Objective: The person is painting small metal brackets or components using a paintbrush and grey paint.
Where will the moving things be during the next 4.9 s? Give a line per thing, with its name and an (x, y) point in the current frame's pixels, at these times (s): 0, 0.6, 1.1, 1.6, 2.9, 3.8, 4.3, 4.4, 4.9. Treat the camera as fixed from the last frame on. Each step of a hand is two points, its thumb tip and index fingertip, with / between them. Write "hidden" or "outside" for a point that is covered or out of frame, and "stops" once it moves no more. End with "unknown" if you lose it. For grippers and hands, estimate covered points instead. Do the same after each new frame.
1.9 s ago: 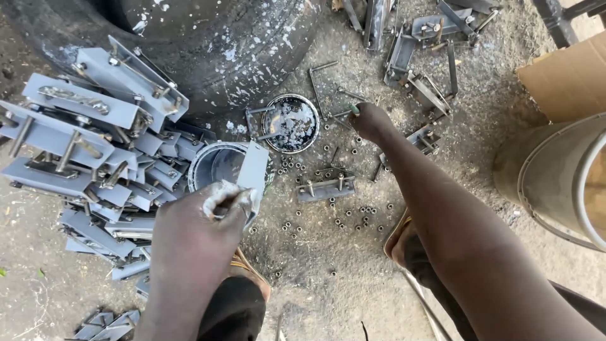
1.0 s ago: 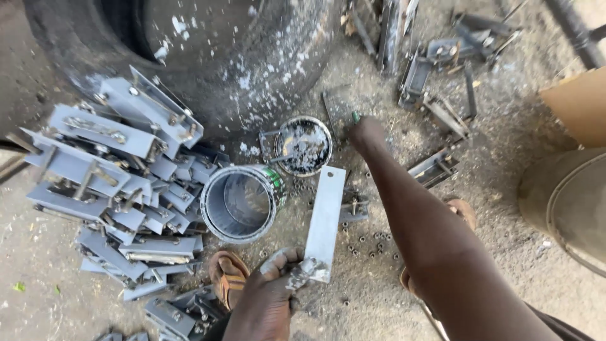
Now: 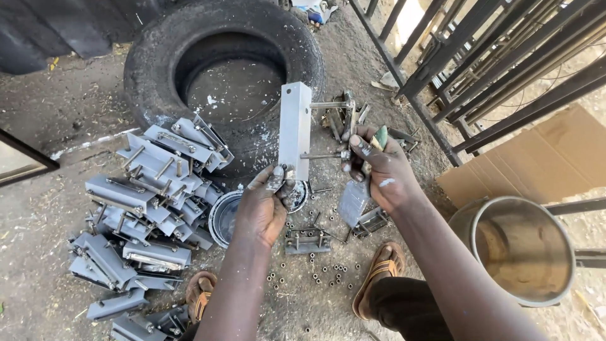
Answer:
grey painted angle bracket: (294, 133) (303, 130) (306, 129) (309, 128) (305, 125) (306, 122) (306, 124) (305, 123) (296, 140)
paintbrush with green and yellow handle: (363, 177) (380, 171) (379, 170) (382, 169) (382, 162) (379, 163) (375, 164) (375, 163) (375, 178)
metal bar with two bolts: (347, 129) (376, 123) (374, 121) (380, 128) (403, 122) (392, 127) (386, 129) (387, 129) (365, 159)
left hand: (278, 174)/(278, 169) (284, 172)/(283, 165) (285, 170)/(284, 163) (287, 169)/(287, 161) (281, 169)/(278, 157) (285, 169)/(281, 156) (282, 166)/(281, 158) (282, 166)/(281, 158) (278, 173)/(279, 169)
right hand: (355, 139)/(350, 136) (366, 137)/(362, 136) (364, 140)/(361, 138) (368, 139)/(363, 108) (375, 129)/(370, 101) (373, 130)/(367, 102) (370, 131)/(367, 100) (370, 131)/(365, 101) (356, 156)/(358, 136)

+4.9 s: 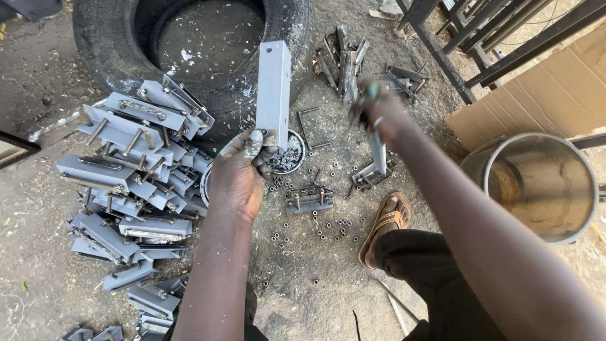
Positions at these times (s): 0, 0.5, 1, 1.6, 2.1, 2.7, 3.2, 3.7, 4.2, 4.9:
grey painted angle bracket: (274, 96) (263, 112) (250, 107) (218, 106) (222, 101) (229, 93) (254, 82) (316, 86) (313, 80) (329, 82)
paintbrush with green and yellow handle: (375, 131) (337, 198) (362, 213) (361, 218) (331, 233) (319, 228) (366, 140) (370, 136) (366, 136) (378, 127)
metal bar with two bolts: (358, 112) (322, 198) (322, 202) (324, 207) (310, 226) (302, 246) stops
metal bar with two bolts: hidden hidden hidden hidden hidden (303, 203) (351, 80) (352, 84) (348, 82) (354, 88)
left hand: (258, 138)/(259, 133) (249, 137)/(257, 138) (241, 138)/(246, 137) (220, 135)/(226, 134) (222, 127)/(227, 128) (237, 132)/(240, 130) (263, 136)/(263, 129) (307, 141)/(307, 134) (302, 141)/(302, 132) (303, 155)/(310, 133)
right hand: (351, 107)/(352, 82) (329, 206)/(333, 208) (336, 207)/(337, 202) (338, 207)/(339, 204) (327, 244)/(324, 237) (305, 207)/(304, 202) (354, 83)/(343, 75) (354, 86)/(345, 85) (351, 91)/(347, 87) (353, 92)/(366, 22)

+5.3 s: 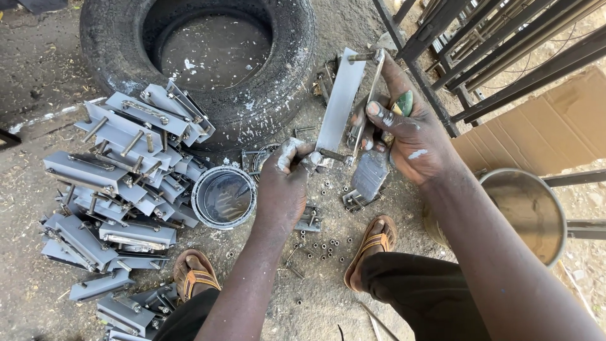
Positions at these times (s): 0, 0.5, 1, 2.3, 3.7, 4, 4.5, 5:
grey painted angle bracket: (340, 103) (337, 108) (340, 107) (321, 120) (288, 167) (298, 166) stops
paintbrush with green and yellow handle: (383, 145) (387, 146) (390, 147) (362, 125) (351, 178) (357, 174) (361, 171) (356, 169)
metal bar with two bolts: (366, 107) (364, 109) (365, 111) (336, 120) (292, 173) stops
left hand: (313, 162)/(317, 148) (308, 167)/(314, 147) (307, 166)/(314, 148) (281, 165)/(283, 146) (275, 174)/(275, 154) (277, 176)/(283, 153) (279, 174)/(282, 153) (284, 177)/(286, 154)
right hand: (369, 106)/(370, 52) (361, 108)/(383, 51) (367, 112)/(381, 62) (335, 124)/(349, 102) (293, 183)/(298, 171) (298, 179)/(307, 155) (303, 177)/(308, 144) (307, 176)/(307, 154)

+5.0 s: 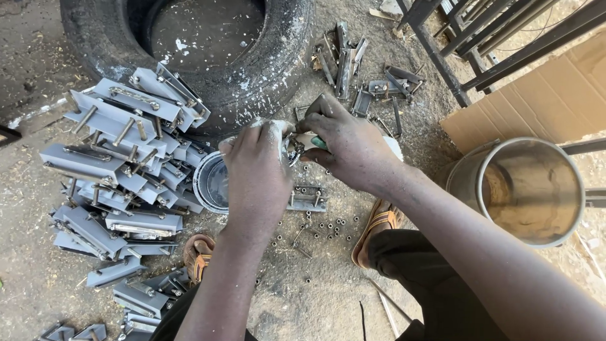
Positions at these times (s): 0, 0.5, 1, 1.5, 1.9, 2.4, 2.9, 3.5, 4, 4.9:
grey painted angle bracket: (297, 144) (293, 143) (280, 140) (287, 118) (278, 117) (295, 128) (306, 134) (306, 134) (295, 134) (265, 142)
paintbrush with green and yellow handle: (358, 146) (352, 148) (358, 120) (368, 114) (376, 124) (341, 126) (341, 121) (373, 146) (349, 167) (348, 111)
metal bar with two bolts: (294, 153) (289, 152) (284, 155) (291, 134) (285, 123) (294, 139) (317, 151) (300, 161) (295, 154) (252, 145)
left hand: (282, 158)/(282, 134) (274, 149)/(279, 137) (241, 138)/(243, 124) (231, 116)/(229, 106) (216, 114)/(218, 106) (255, 123)/(252, 117) (279, 144)/(284, 134) (284, 142)/(284, 129) (292, 146)/(303, 144) (250, 161)/(255, 149)
right hand: (305, 156)/(304, 133) (298, 155)/(301, 129) (333, 144)/(328, 102) (341, 138)/(339, 110) (336, 133)/(332, 117) (308, 137)/(312, 112) (313, 134)/(313, 113) (315, 151)/(314, 146) (301, 156)/(302, 152) (353, 96)/(350, 100)

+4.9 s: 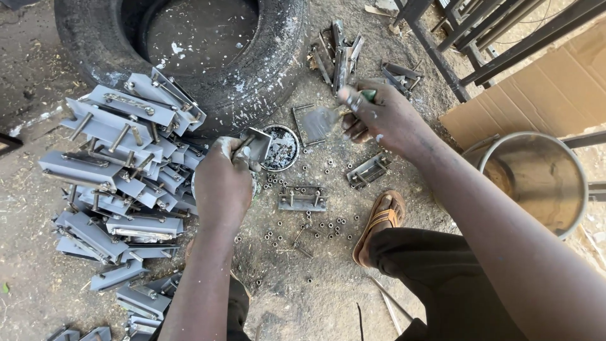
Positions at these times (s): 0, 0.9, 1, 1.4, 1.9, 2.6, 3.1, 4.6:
grey painted angle bracket: (256, 145) (162, 146) (153, 149) (142, 162) (158, 147) (128, 146) (130, 135) (268, 139)
paintbrush with green and yellow handle: (339, 111) (233, 172) (233, 184) (226, 171) (234, 178) (232, 189) (241, 178) (390, 97)
metal bar with two bolts: (242, 149) hidden hidden hidden hidden hidden hidden (264, 130)
left hand: (241, 164)/(247, 152) (140, 155)/(158, 150) (130, 157)/(159, 152) (125, 169)/(142, 161) (139, 166)/(165, 162) (99, 163)/(130, 153) (103, 154)/(136, 145) (248, 166)/(230, 147)
right hand: (343, 96)/(340, 100) (226, 177)/(233, 179) (221, 186)/(226, 187) (222, 172)/(234, 178) (226, 177)/(231, 180) (224, 188)/(234, 197) (238, 180)/(244, 191) (409, 100)/(390, 100)

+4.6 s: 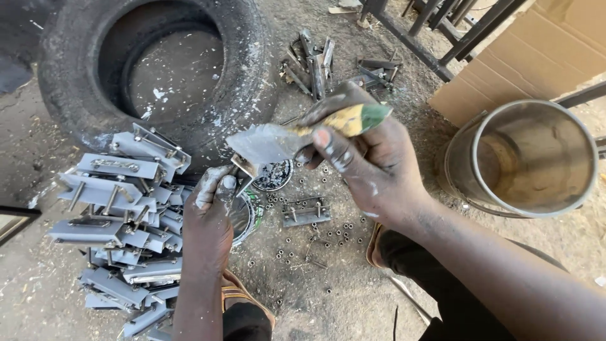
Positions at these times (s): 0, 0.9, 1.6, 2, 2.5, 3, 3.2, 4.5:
grey painted angle bracket: (243, 170) (250, 160) (244, 175) (269, 181) (281, 182) (274, 184) (267, 183) (262, 162)
paintbrush with green and yellow handle: (305, 134) (303, 152) (303, 141) (318, 124) (317, 123) (303, 134) (315, 118) (279, 145)
metal bar with two bolts: (237, 163) (252, 148) hidden hidden hidden hidden hidden (252, 165)
left hand: (227, 202)/(209, 185) (230, 188)/(240, 167) (231, 186)/(240, 170) (249, 202)/(253, 177) (268, 196)/(267, 177) (259, 205)/(255, 181) (258, 196)/(258, 181) (255, 180)/(256, 177)
right hand: (320, 136)/(310, 134) (310, 147)/(316, 159) (320, 131)/(308, 138) (312, 119)/(324, 126) (299, 123)/(313, 123) (298, 128)/(302, 136) (311, 121)/(315, 118) (280, 151)/(288, 141)

